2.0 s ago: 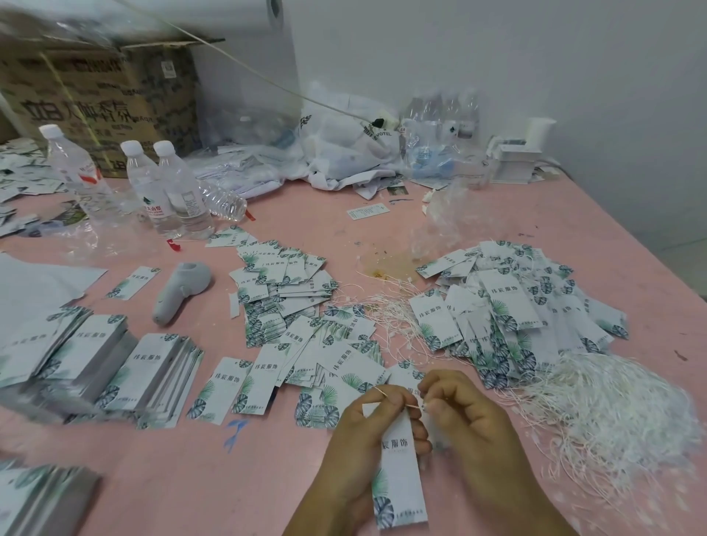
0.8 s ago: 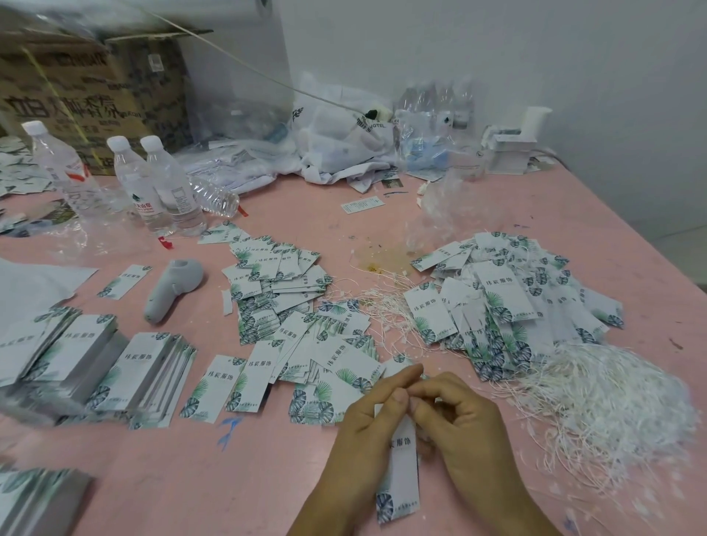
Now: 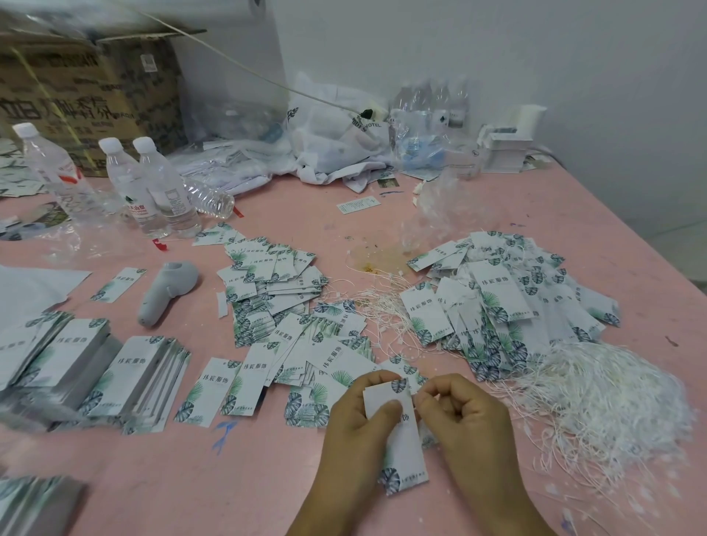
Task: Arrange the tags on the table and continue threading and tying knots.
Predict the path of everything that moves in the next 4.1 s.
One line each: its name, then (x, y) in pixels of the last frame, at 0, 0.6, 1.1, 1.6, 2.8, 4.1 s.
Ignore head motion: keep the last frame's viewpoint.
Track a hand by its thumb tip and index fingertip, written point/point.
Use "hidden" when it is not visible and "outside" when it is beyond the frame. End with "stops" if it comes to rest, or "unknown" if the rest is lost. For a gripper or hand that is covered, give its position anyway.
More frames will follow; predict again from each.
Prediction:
pair of leaf-print paper tags: (398, 438) (402, 432) (405, 433) (406, 453) (390, 442) (399, 437)
white tag string: (420, 395) (413, 392) (421, 391) (417, 397) (403, 403) (425, 400)
left hand: (398, 407)/(400, 383) (415, 403)/(410, 385) (417, 404)/(423, 387) (413, 405)/(412, 398) (405, 398)/(396, 375) (415, 401)/(417, 400)

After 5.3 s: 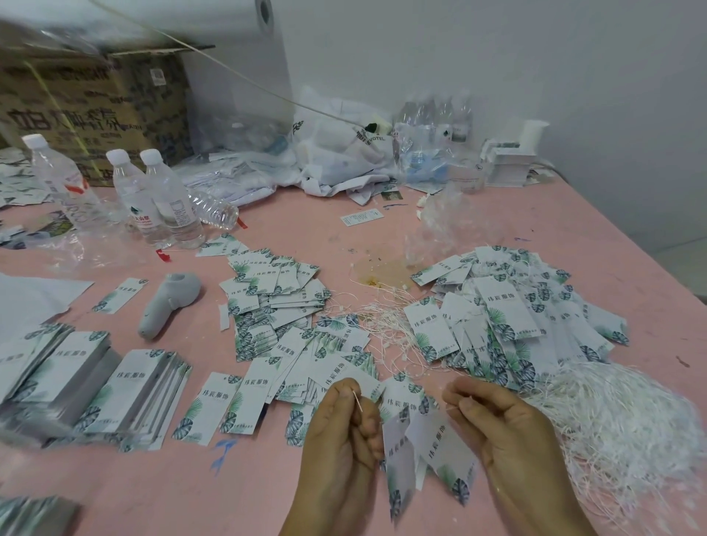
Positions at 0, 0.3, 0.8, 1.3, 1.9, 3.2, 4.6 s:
pair of leaf-print paper tags: (425, 453) (409, 445) (404, 441) (407, 455) (405, 455) (429, 494) (441, 500)
white tag string: (407, 407) (396, 408) (409, 411) (417, 417) (424, 410) (422, 429) (425, 442)
left hand: (354, 392)/(362, 396) (330, 383)/(336, 387) (337, 390)/(362, 370) (405, 417)/(402, 406) (415, 454)/(399, 418) (427, 434)/(433, 442) (424, 434)/(434, 450)
right hand: (461, 407)/(456, 379) (450, 413)/(443, 398) (467, 453)/(437, 424) (440, 428)/(427, 411) (488, 448)/(459, 410) (422, 430)/(419, 414) (421, 434)/(416, 421)

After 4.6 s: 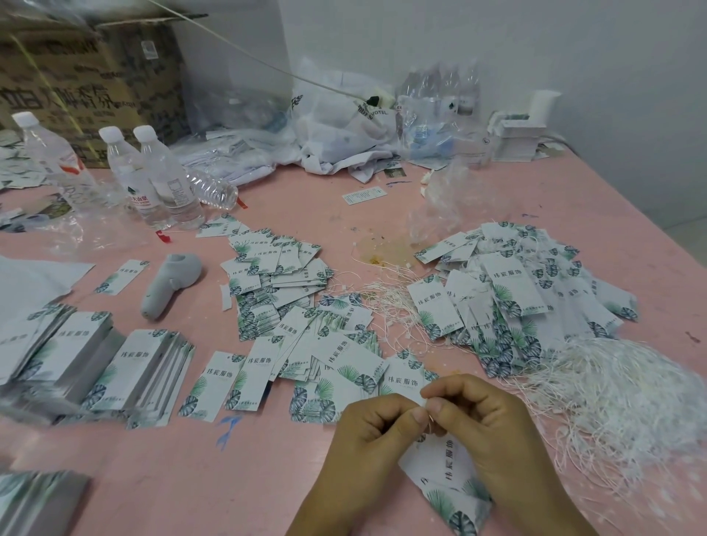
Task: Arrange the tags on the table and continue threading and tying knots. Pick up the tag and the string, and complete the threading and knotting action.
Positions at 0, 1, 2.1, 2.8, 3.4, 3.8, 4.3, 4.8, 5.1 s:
pair of leaf-print paper tags: (444, 473) (449, 478) (410, 438) (518, 256) (514, 278) stops
white tag string: (429, 418) (430, 419) (361, 391) hidden hidden hidden hidden hidden hidden
leaf-print paper tag: hidden hidden hidden (408, 399) (408, 399) (417, 401) (402, 416) (412, 445) (408, 433)
leaf-print paper tag: (351, 359) (351, 359) (351, 359) (351, 359) (351, 359) (351, 359) (351, 359) (345, 361) (399, 307)
left hand: (427, 409)/(438, 425) (425, 413)/(442, 425) (347, 367)/(354, 383) (370, 381)/(369, 361) (336, 374)/(334, 360) (383, 395)/(390, 390) (415, 426)/(434, 392) (419, 451)/(446, 439) (419, 419)/(438, 419)
right hand: (424, 409)/(419, 397) (431, 413)/(420, 397) (402, 457)/(388, 397) (525, 258)/(528, 239) (391, 416)/(414, 346) (430, 383)/(439, 358) (415, 391)/(411, 371) (357, 375)/(370, 350) (413, 321)/(415, 345)

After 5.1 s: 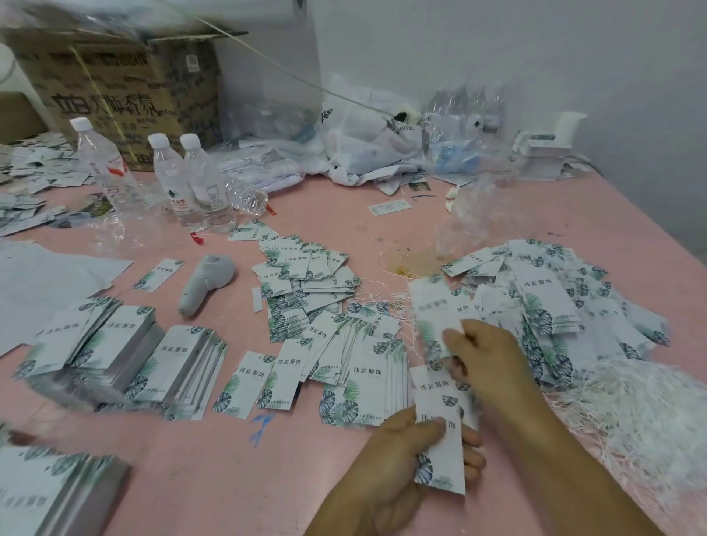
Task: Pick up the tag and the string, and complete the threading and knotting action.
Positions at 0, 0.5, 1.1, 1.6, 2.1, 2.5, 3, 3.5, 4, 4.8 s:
leaf-print paper tag: (440, 442) (426, 427) (419, 421) (421, 441) (424, 443) (427, 445) (436, 473) (432, 472) stops
leaf-print paper tag: (437, 317) (430, 422) (426, 419) (427, 439) (430, 442) (433, 444) (441, 472) (436, 471) stops
white tag string: hidden hidden hidden (578, 389) (599, 368) (691, 305) (470, 398) (452, 405) (454, 420) (446, 417)
left hand: (451, 429)/(469, 430) (415, 392)/(446, 385) (417, 393)/(421, 356) (431, 402)/(428, 371) (438, 405)/(439, 379) (440, 406)/(442, 385) (465, 407)/(472, 417) (458, 405)/(456, 417) (455, 400)/(451, 415) (449, 398)/(447, 416)
right hand: (445, 332)/(447, 355) (434, 436)/(457, 469) (554, 413)/(560, 417) (580, 377)/(581, 384) (606, 358)/(608, 344) outside (468, 395)/(471, 387) (452, 419)/(447, 421) (456, 434)/(460, 439) (457, 431)/(456, 434)

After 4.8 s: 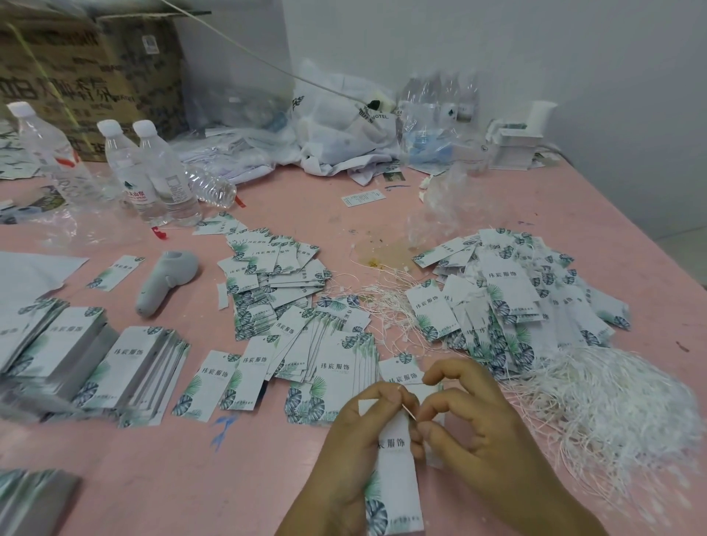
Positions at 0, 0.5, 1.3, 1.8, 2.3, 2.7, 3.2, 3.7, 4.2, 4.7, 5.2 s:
leaf-print paper tag: (391, 469) (370, 450) (396, 470) (396, 469) (395, 468) (395, 466) (394, 462) (406, 442) (396, 438) stops
leaf-print paper tag: (391, 469) (370, 450) (396, 470) (396, 469) (397, 468) (398, 466) (396, 462) (408, 441) stops
white tag string: (409, 411) (415, 400) (410, 399) (450, 409) (410, 398) (414, 398) (439, 390) (432, 390) (438, 392) (438, 392) (432, 391)
left hand: (412, 393)/(411, 410) (375, 372)/(368, 378) (420, 398)/(417, 413) (417, 398)/(419, 418) (414, 399)/(411, 400) (416, 396)/(413, 399) (397, 423)/(418, 393) (408, 405)/(415, 385) (413, 398)/(418, 393) stops
right hand: (420, 425)/(418, 429) (488, 428)/(488, 430) (415, 406)/(404, 389) (467, 370)/(463, 374) (401, 422)/(408, 370) (417, 402)/(405, 385) (427, 392)/(420, 391) (420, 391)/(418, 392) (418, 394)/(417, 394) (419, 390)/(420, 388) (416, 396)/(415, 387)

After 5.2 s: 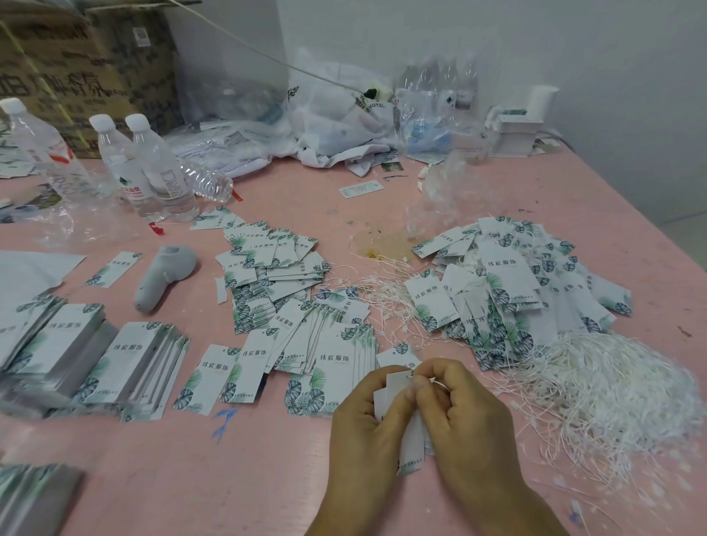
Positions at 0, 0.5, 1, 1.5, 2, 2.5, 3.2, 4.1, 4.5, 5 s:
leaf-print paper tag: (395, 429) (395, 431) (387, 440) (384, 430) (385, 425) (387, 425) (403, 434) (409, 428) (400, 419) (406, 415)
leaf-print paper tag: (409, 425) (408, 429) (413, 439) (414, 444) (414, 447) (456, 481) (492, 516) (465, 485) (466, 494) (469, 499)
white tag string: (431, 380) (422, 381) (422, 377) (421, 382) (422, 387) (405, 388) (408, 383) (414, 377) stops
left hand: (417, 388)/(418, 381) (419, 391)/(422, 381) (417, 386)/(423, 381) (411, 393)/(414, 391) (406, 395)/(413, 391) (393, 384)/(395, 372) (399, 377)/(412, 372) (403, 392)/(402, 364) (398, 390)/(392, 362) (415, 395)/(413, 376)
right hand: (415, 385)/(414, 377) (412, 381)/(413, 362) (419, 383)/(414, 379) (416, 396)/(415, 389) (431, 386)/(421, 396) (415, 403)/(411, 395) (406, 391)/(403, 373) (408, 383)/(412, 368) (413, 383)/(411, 384) (414, 390)/(419, 399)

